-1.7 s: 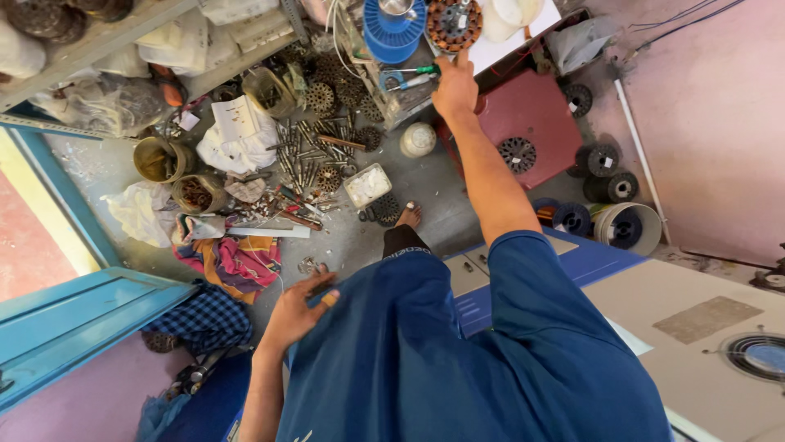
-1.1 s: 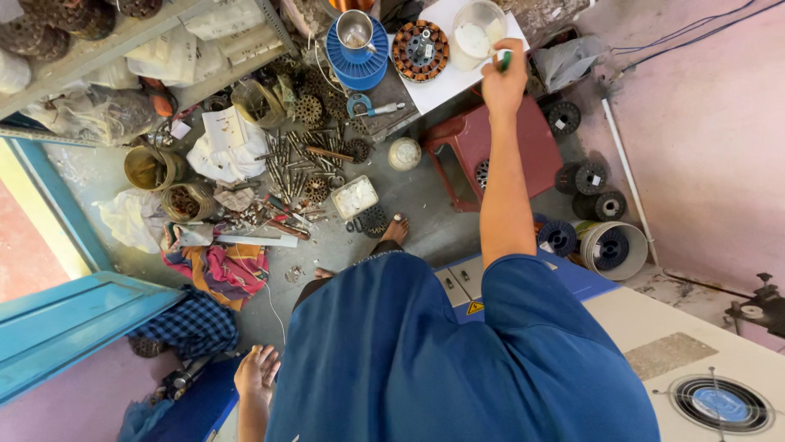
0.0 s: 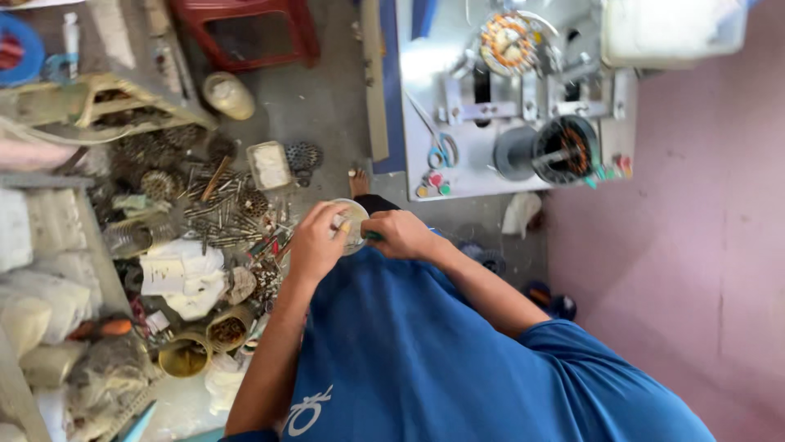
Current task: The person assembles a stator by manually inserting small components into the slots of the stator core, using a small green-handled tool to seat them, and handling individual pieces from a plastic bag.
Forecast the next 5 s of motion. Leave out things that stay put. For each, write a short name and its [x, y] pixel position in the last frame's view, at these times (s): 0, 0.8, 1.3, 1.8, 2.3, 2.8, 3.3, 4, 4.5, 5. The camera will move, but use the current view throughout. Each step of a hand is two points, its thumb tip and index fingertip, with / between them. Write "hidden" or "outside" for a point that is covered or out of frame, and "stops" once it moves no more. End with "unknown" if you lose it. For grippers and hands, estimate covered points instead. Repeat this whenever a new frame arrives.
green-handled screwdriver: [370, 235] [565, 231] [594, 200] [582, 174] [595, 158] [626, 167] [632, 177] [614, 165] [642, 152] [625, 162]
round clear plastic tub: [347, 225] [565, 193] [599, 166] [605, 134] [623, 124] stops
copper-wound dark stator with shaft: [573, 150] [573, 150] [573, 150] [573, 150] [532, 162] [539, 169] [544, 176] [543, 178] [555, 173] [557, 171]
left hand: [347, 224]/[345, 205] [544, 223]/[545, 214] [568, 195]/[562, 193] [632, 184]/[643, 169] [565, 169]/[576, 116] [570, 189]/[583, 132] [560, 170]/[576, 147] [558, 171]/[572, 148] [568, 161]/[583, 145] [568, 162]/[584, 143]
right hand: [370, 242]/[365, 233] [568, 237]/[565, 226] [586, 205]/[585, 196] [570, 172]/[570, 168] [579, 152]/[583, 151] [611, 167]/[645, 142] [610, 174]/[658, 169] [592, 167]/[633, 164] [616, 151]/[663, 139] [608, 160]/[646, 159]

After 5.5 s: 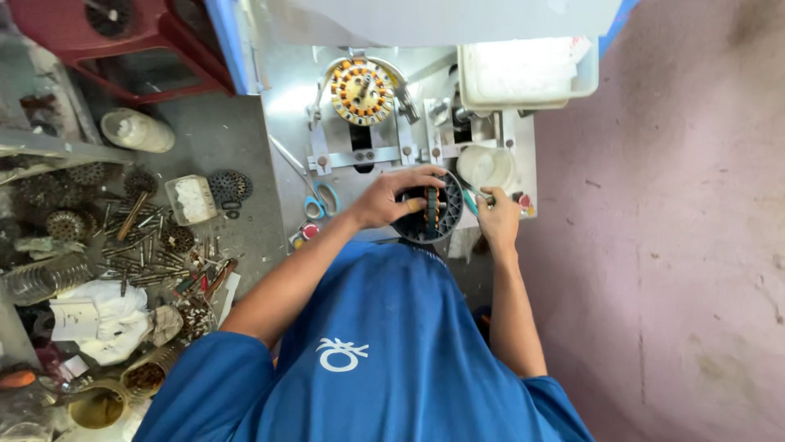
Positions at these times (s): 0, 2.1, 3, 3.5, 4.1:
green-handled screwdriver: [488, 199] [205, 261] hidden hidden [357, 275]
copper-wound dark stator with shaft: [432, 206] [539, 207] stops
left hand: [428, 205]/[442, 184] outside [202, 124]/[184, 93] [253, 120]/[252, 111] [184, 413]/[178, 420]
right hand: [479, 196]/[484, 186] [188, 258]/[198, 244] [324, 265]/[330, 256] [382, 257]/[386, 250] [323, 261]/[325, 244]

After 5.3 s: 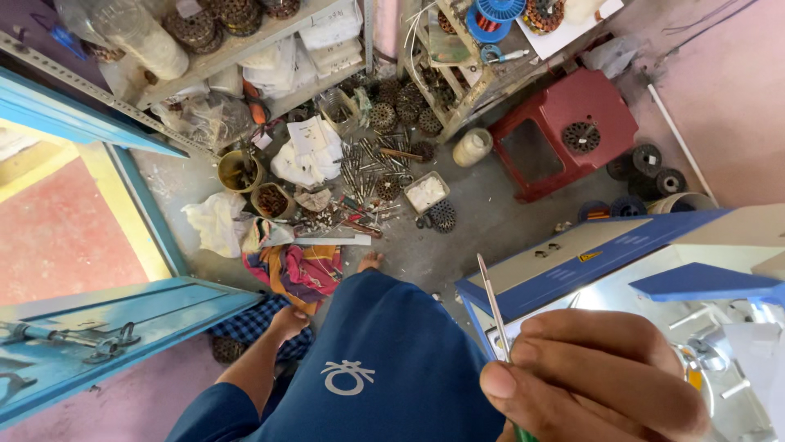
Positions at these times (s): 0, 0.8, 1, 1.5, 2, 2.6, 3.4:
green-handled screwdriver: [505, 356] outside outside outside outside outside outside
left hand: [312, 316]/[315, 317] [519, 399]/[522, 392] outside/[558, 440] [581, 426]/[590, 421] [583, 431]/[591, 420] [544, 429]/[544, 416] outside
right hand: [477, 397]/[487, 364] outside outside outside outside outside outside

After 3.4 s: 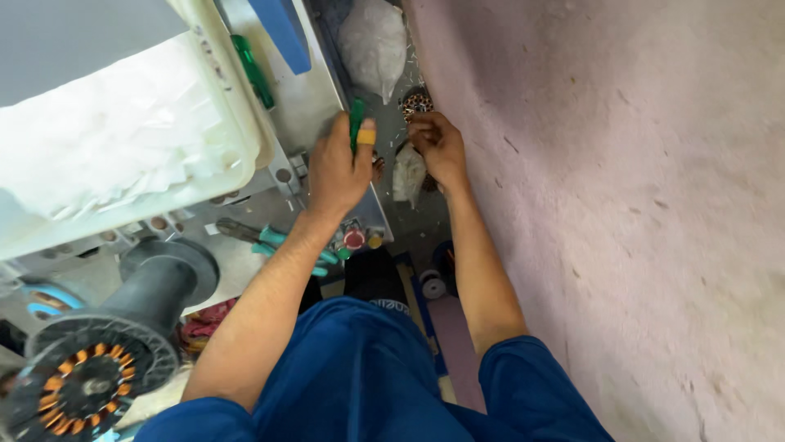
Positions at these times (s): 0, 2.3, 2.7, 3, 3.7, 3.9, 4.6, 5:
green-handled screwdriver: [356, 123] [357, 365] [447, 264] outside outside outside [406, 416] [426, 373]
plastic bag of white inserts: [372, 47] hidden [599, 231] [617, 311] [517, 280] [509, 283] [497, 279] [515, 276]
left hand: [373, 128]/[362, 133] [379, 333]/[376, 330] [469, 267]/[471, 278] outside outside outside [439, 434]/[413, 437] [451, 400]/[420, 387]

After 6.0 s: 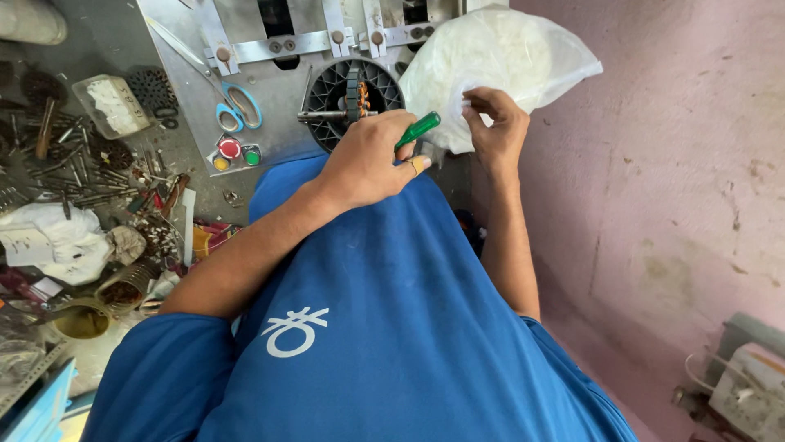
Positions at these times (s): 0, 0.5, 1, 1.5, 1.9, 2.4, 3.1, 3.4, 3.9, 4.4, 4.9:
green-handled screwdriver: [417, 130] [397, 153] [360, 140] [304, 181] [288, 159] [298, 140] hidden hidden hidden [304, 119] [309, 117]
copper-wound dark stator with shaft: [357, 95] [357, 95] [357, 95] [357, 95] [357, 95] [357, 95] [357, 134] [360, 134] [358, 133] [358, 136] [363, 139]
plastic bag of white inserts: [497, 68] [443, 106] stops
small white insulation insert: [467, 103] [482, 111] [412, 153] [356, 161] [322, 165] [329, 154] [353, 125] [352, 126] hidden hidden hidden
left hand: [426, 163]/[396, 152] [403, 184]/[373, 170] [396, 162]/[390, 143] [314, 178]/[314, 174] [314, 167]/[308, 152] [321, 151]/[317, 144] [337, 131]/[299, 136] [340, 134]/[300, 135] [337, 127]/[305, 133] [340, 130]/[307, 136] [341, 137]/[306, 140]
right hand: [465, 106]/[469, 91] [487, 112]/[487, 106] [426, 148]/[430, 145] [334, 178]/[330, 174] [334, 165]/[334, 155] [333, 153]/[333, 147] [357, 130]/[359, 127] stops

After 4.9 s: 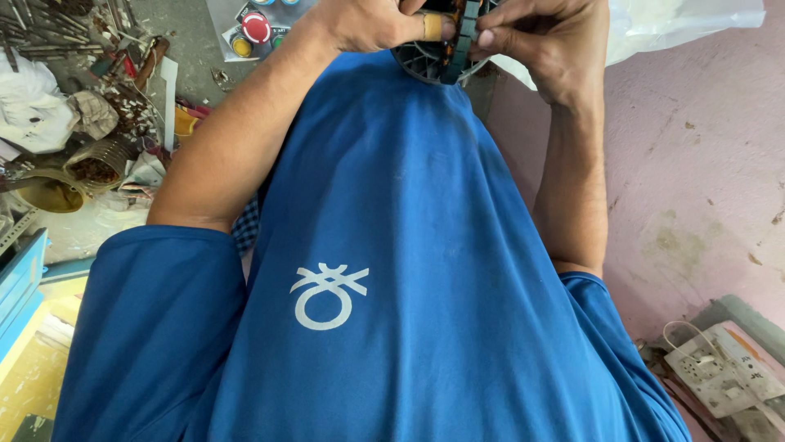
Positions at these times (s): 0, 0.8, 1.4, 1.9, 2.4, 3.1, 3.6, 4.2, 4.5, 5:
green-handled screwdriver: outside outside [475, 80] [599, 46] [573, 69] [574, 68] [535, 106] [553, 94] [545, 54] [592, 33]
copper-wound dark stator with shaft: [464, 39] [470, 29] [481, 7] [477, 30] [476, 26] [497, 34] [515, 15] [507, 28] [502, 25] [498, 27]
left hand: [445, 32]/[398, 25] [453, 21]/outside [457, 69]/[453, 57] [471, 77]/outside [480, 86]/outside [481, 84]/outside [478, 20]/outside [481, 25]/outside [480, 23]/outside [474, 10]/outside
right hand: [480, 29]/[487, 21] [487, 26]/[491, 12] [455, 91]/[479, 55] [578, 42]/[660, 30] [533, 54]/[639, 85] [536, 53]/[645, 65] [517, 71]/[569, 126] [527, 66]/[577, 108] [519, 43]/[562, 68] [554, 15]/[629, 18]

